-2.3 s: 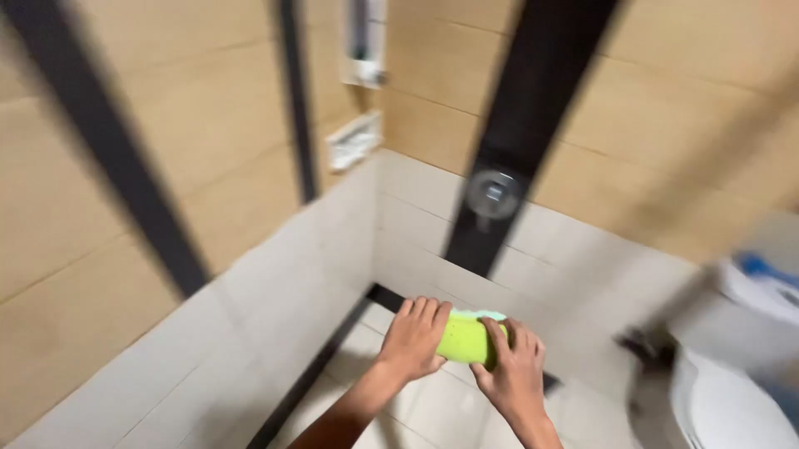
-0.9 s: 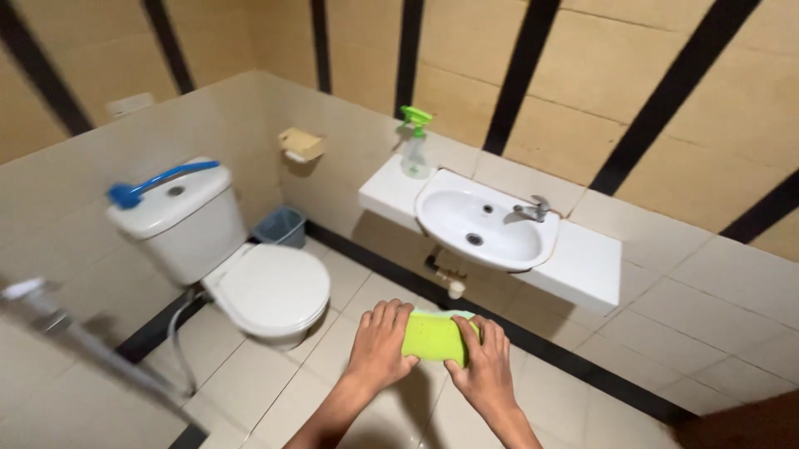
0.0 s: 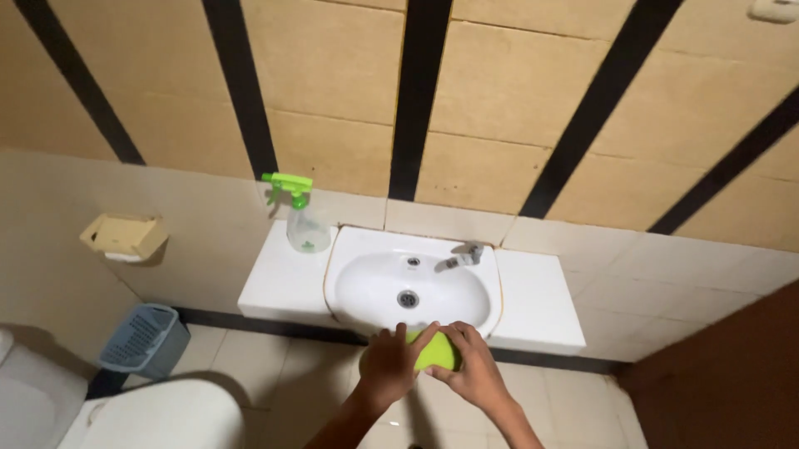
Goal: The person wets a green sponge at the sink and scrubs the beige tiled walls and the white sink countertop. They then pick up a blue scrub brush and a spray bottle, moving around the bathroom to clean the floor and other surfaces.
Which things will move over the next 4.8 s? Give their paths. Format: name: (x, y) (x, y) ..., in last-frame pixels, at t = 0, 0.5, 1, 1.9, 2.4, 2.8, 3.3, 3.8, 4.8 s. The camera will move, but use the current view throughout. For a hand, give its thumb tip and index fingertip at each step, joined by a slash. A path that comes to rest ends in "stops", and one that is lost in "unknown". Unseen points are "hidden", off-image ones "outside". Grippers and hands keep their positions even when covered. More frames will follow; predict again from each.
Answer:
green sponge: (427, 350) (430, 295) (430, 285) (431, 289) (431, 290) (436, 290) (439, 297) (439, 292) (444, 303)
left hand: (414, 371)/(435, 322) (425, 310)/(428, 280) (419, 296)/(431, 269) (419, 300)/(434, 271) (418, 302)/(434, 273) (420, 300)/(432, 271) (427, 299)/(436, 283) (449, 296)/(442, 275) (441, 301)/(434, 286)
right hand: (429, 373)/(439, 325) (462, 255)/(464, 237) (453, 250)/(463, 253) (462, 248)/(467, 256) (463, 247)/(467, 256) (463, 243)/(470, 246) (446, 294)/(452, 288) (447, 298)/(438, 297) (474, 261)/(467, 250)

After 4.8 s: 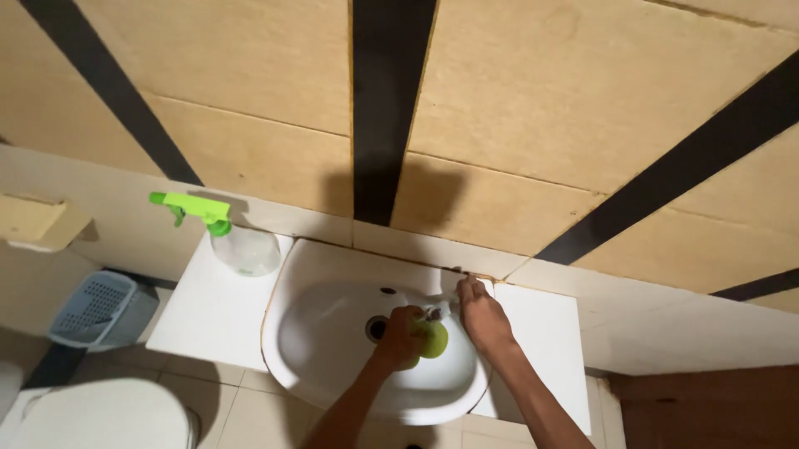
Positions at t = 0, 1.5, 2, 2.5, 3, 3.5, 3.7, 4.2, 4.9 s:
green sponge: (427, 337) (412, 341) (406, 335) (393, 323) (403, 328) (409, 343) (408, 339) (401, 343) (253, 428)
chrome faucet handle: (468, 294) (464, 290) (461, 291) (464, 290) (462, 291) (465, 292) (466, 294) (471, 299) (488, 344)
left hand: (424, 334)/(418, 313) (398, 331)/(395, 316) (392, 332)/(384, 316) (381, 328)/(374, 331) (395, 326)/(377, 324) (411, 337)/(398, 313) (398, 335)/(394, 308) (404, 328)/(390, 312) outside/(232, 424)
right hand: (469, 303)/(463, 284) (450, 291)/(452, 287) (443, 291)/(449, 288) (448, 286)/(452, 283) (444, 284)/(449, 283) (442, 287)/(449, 285) (443, 289)/(449, 286) (438, 298)/(451, 289) (274, 390)/(255, 376)

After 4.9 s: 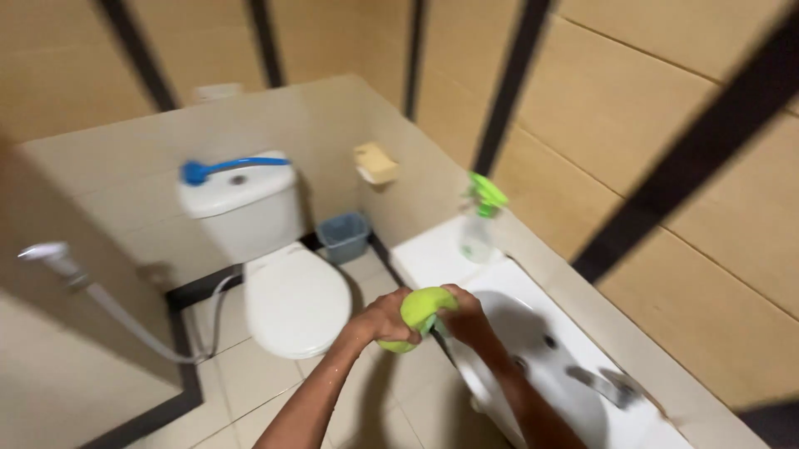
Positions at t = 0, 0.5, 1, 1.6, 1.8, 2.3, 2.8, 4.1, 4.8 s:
green sponge: (419, 314) (193, 325) outside outside outside hidden hidden hidden hidden
left hand: (415, 340)/(416, 299) (180, 331)/(168, 314) outside outside unknown
right hand: (439, 309)/(435, 293) (207, 320)/(203, 308) outside outside outside unknown

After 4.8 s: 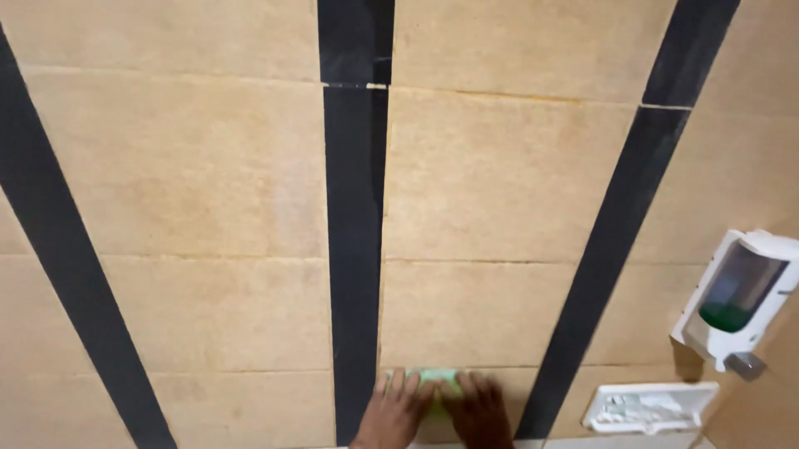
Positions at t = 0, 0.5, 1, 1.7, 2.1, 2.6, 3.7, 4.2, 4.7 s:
green sponge: (436, 388) (444, 366) (464, 381) (525, 254) (596, 8) (534, 21) outside (277, 155) (268, 220)
left hand: (421, 396)/(432, 373) (424, 378)/(435, 357) (447, 393)/(455, 371) (506, 265)/(521, 228) (569, 20)/outside (512, 31)/outside outside (265, 169)/(258, 123) (250, 222)/(255, 198)
right hand: (463, 359)/(452, 335) (456, 381)/(452, 358) unknown

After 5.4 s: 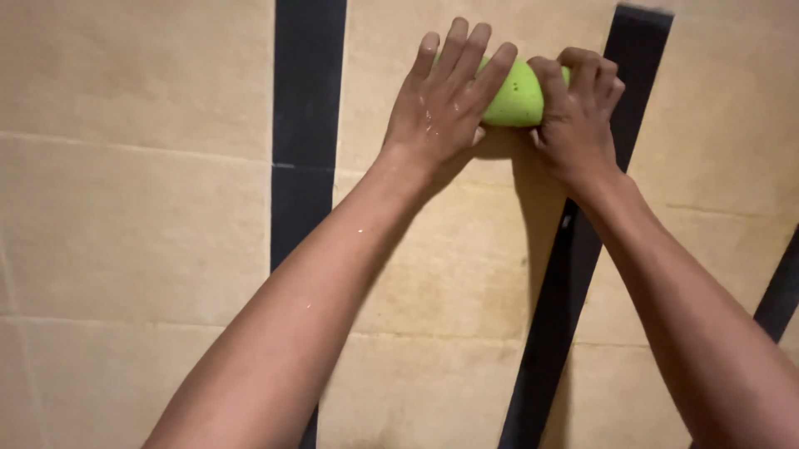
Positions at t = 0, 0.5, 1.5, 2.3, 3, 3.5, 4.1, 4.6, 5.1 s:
green sponge: (507, 94) (493, 236) (506, 396) outside outside (363, 308) (390, 59) (354, 145) (312, 16)
left hand: (481, 124)/(505, 43) (497, 271)/(498, 210) (493, 403)/(510, 376) outside outside (331, 338)/(346, 291) (334, 58)/(377, 2) (318, 160)/(334, 106) (265, 43)/(275, 2)
right hand: (516, 121)/(532, 69) (502, 246)/(523, 214) (532, 410)/(522, 376) outside outside (400, 330)/(380, 285) (425, 104)/(418, 26) (382, 182)/(381, 123) (359, 47)/(354, 15)

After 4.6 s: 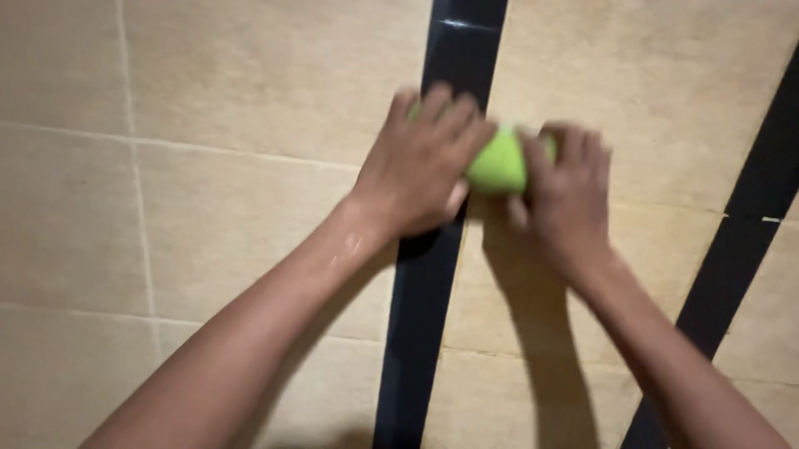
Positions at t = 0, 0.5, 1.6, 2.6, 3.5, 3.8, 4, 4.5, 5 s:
green sponge: (492, 158) (461, 30) outside (299, 66) outside outside outside outside outside
left hand: (454, 172)/(486, 118) (419, 56)/(429, 17) outside (254, 75)/outside outside outside outside outside outside
right hand: (509, 196)/(522, 136) (497, 60)/(498, 28) outside (335, 95)/(326, 28) outside outside outside outside outside

